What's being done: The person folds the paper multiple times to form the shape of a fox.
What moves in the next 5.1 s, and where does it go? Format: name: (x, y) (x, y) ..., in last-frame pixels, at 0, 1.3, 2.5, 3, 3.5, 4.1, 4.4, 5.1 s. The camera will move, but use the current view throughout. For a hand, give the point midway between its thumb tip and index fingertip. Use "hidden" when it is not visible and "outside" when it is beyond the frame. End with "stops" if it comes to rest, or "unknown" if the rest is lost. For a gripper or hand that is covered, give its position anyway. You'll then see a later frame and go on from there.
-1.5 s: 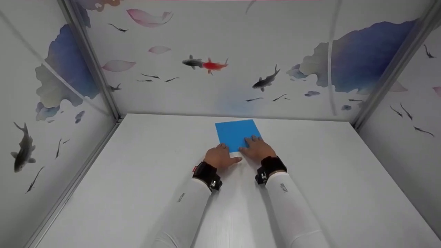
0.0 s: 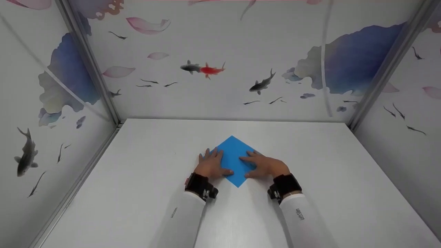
blue origami paper: (235, 159) (236, 174) stops
left hand: (230, 161) (236, 172) unknown
right hand: (245, 166) (246, 182) (258, 179) (255, 192) stops

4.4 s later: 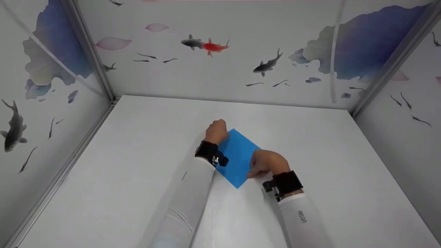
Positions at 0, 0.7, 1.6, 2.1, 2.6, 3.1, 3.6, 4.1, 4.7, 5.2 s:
blue origami paper: (236, 156) (239, 157) (235, 155) (243, 150) (243, 150) stops
left hand: (229, 135) (237, 132) (242, 133) (244, 151) (242, 159) (242, 159) (242, 158) (243, 161) (240, 167) (239, 168)
right hand: (255, 177) (256, 177) (254, 171) (256, 164) (254, 162) (257, 168) stops

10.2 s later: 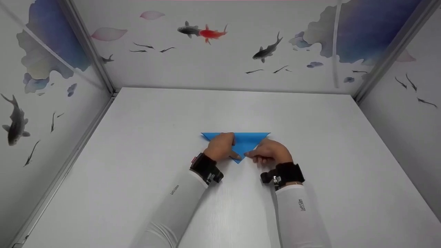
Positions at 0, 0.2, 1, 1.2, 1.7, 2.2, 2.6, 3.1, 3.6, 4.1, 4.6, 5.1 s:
right hand: (253, 159) (254, 159) (247, 147) (244, 144) (242, 138) (247, 137) (252, 139) (252, 138) (260, 139) (271, 140) (275, 140) (277, 140)

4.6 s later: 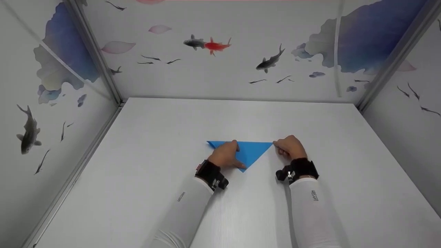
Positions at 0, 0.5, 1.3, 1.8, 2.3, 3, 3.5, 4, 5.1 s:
left hand: (245, 159) (245, 159) (245, 159) (244, 159) (237, 148) (232, 141) (221, 142) (210, 143) (206, 145)
right hand: (280, 148) (282, 149) (248, 155) stops

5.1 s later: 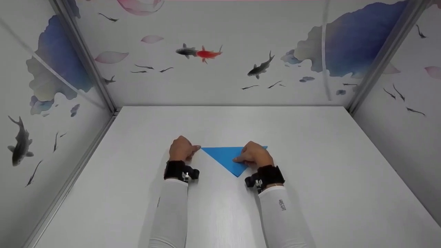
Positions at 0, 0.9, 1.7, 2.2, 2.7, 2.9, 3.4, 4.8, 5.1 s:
left hand: (200, 151) (211, 149) (204, 148) stops
right hand: (242, 161) (243, 160) (224, 151) (214, 150) (236, 152) (248, 152) (265, 152) (270, 152) (270, 152)

